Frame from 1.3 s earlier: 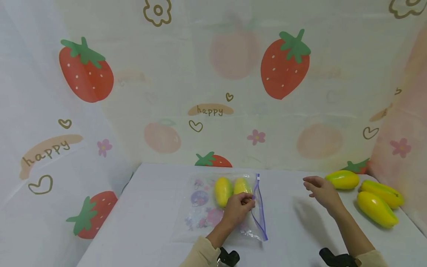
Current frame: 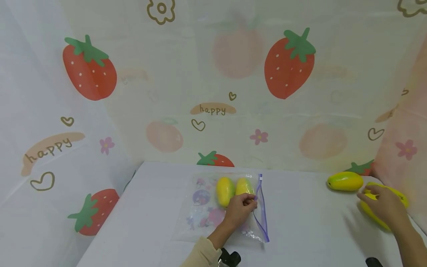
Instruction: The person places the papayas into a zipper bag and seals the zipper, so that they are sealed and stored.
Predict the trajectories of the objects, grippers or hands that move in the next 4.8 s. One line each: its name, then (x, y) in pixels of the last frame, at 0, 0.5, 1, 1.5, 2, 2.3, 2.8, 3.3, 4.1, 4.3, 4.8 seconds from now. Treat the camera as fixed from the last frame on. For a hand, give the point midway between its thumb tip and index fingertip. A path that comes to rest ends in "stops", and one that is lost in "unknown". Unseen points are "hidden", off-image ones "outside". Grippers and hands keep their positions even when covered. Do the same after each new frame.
yellow papaya: (376, 212) (379, 211) (379, 211) (379, 208) (378, 207) (378, 207) (374, 207) (343, 205) (294, 201) (285, 202) (271, 204)
right hand: (348, 187) (358, 193) (363, 201) (366, 205) (362, 202) (362, 202) (358, 201) (332, 192) (286, 190) (277, 191) (263, 193)

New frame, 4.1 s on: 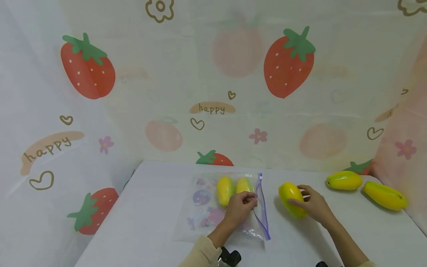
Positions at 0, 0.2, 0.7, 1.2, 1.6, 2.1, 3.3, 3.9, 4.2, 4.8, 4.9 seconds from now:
yellow papaya: (293, 200) (284, 201) (270, 203) (265, 203) (261, 201) (256, 197) (246, 193) stops
yellow papaya: (225, 191) (225, 191) (225, 191) (222, 191) (219, 191) (215, 190) (207, 189) stops
yellow papaya: (244, 191) (244, 191) (244, 191) (239, 192) (237, 191) (234, 191) (225, 192) stops
right hand: (285, 189) (276, 190) (262, 192) (259, 190) (258, 192) (257, 191) (261, 187) (293, 174) (309, 170) (346, 174) (350, 176)

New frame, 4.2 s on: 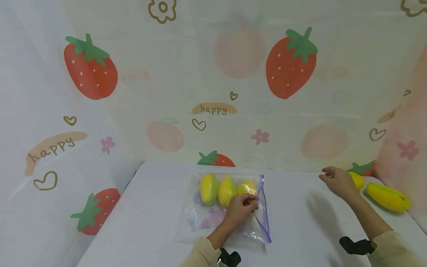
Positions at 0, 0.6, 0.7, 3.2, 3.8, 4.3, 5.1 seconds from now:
yellow papaya: (387, 197) (387, 197) (387, 197) (381, 198) (355, 194) (327, 195) (292, 204)
right hand: (311, 171) (348, 175) (352, 177) (369, 191) (347, 186) (317, 188) (284, 199)

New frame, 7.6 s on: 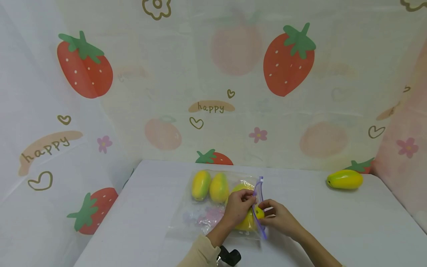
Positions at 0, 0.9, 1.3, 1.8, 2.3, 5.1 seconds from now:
yellow papaya: (246, 219) (233, 222) stops
right hand: (253, 208) (252, 214) (261, 205) (284, 184) (310, 169) unknown

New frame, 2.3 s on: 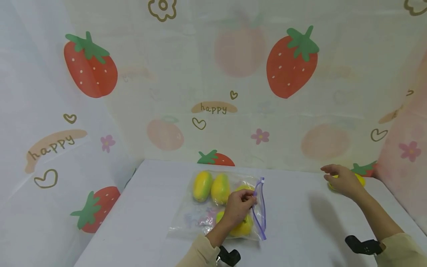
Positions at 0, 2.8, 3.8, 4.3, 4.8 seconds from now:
yellow papaya: (347, 182) hidden (335, 193) (321, 198) (308, 204)

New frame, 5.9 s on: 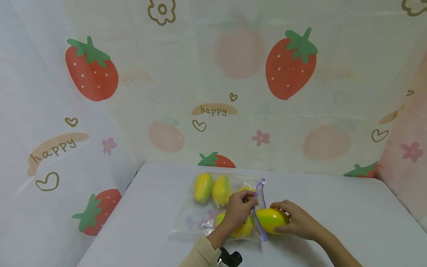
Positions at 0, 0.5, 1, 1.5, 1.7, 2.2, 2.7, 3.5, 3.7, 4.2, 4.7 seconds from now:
yellow papaya: (234, 225) (223, 223) (218, 222) (213, 221) (209, 218) stops
yellow papaya: (272, 221) (260, 219) (255, 221) (248, 221) (243, 222) (239, 225) stops
left hand: (252, 192) (252, 192) (251, 191) (252, 192) (252, 192) (251, 192) (252, 193) (251, 194) (251, 194) (252, 195) (255, 201)
right hand: (264, 212) (256, 210) (259, 212) (258, 214) (255, 214) (258, 214) (263, 202) (265, 184) (262, 183) (257, 182) (256, 179)

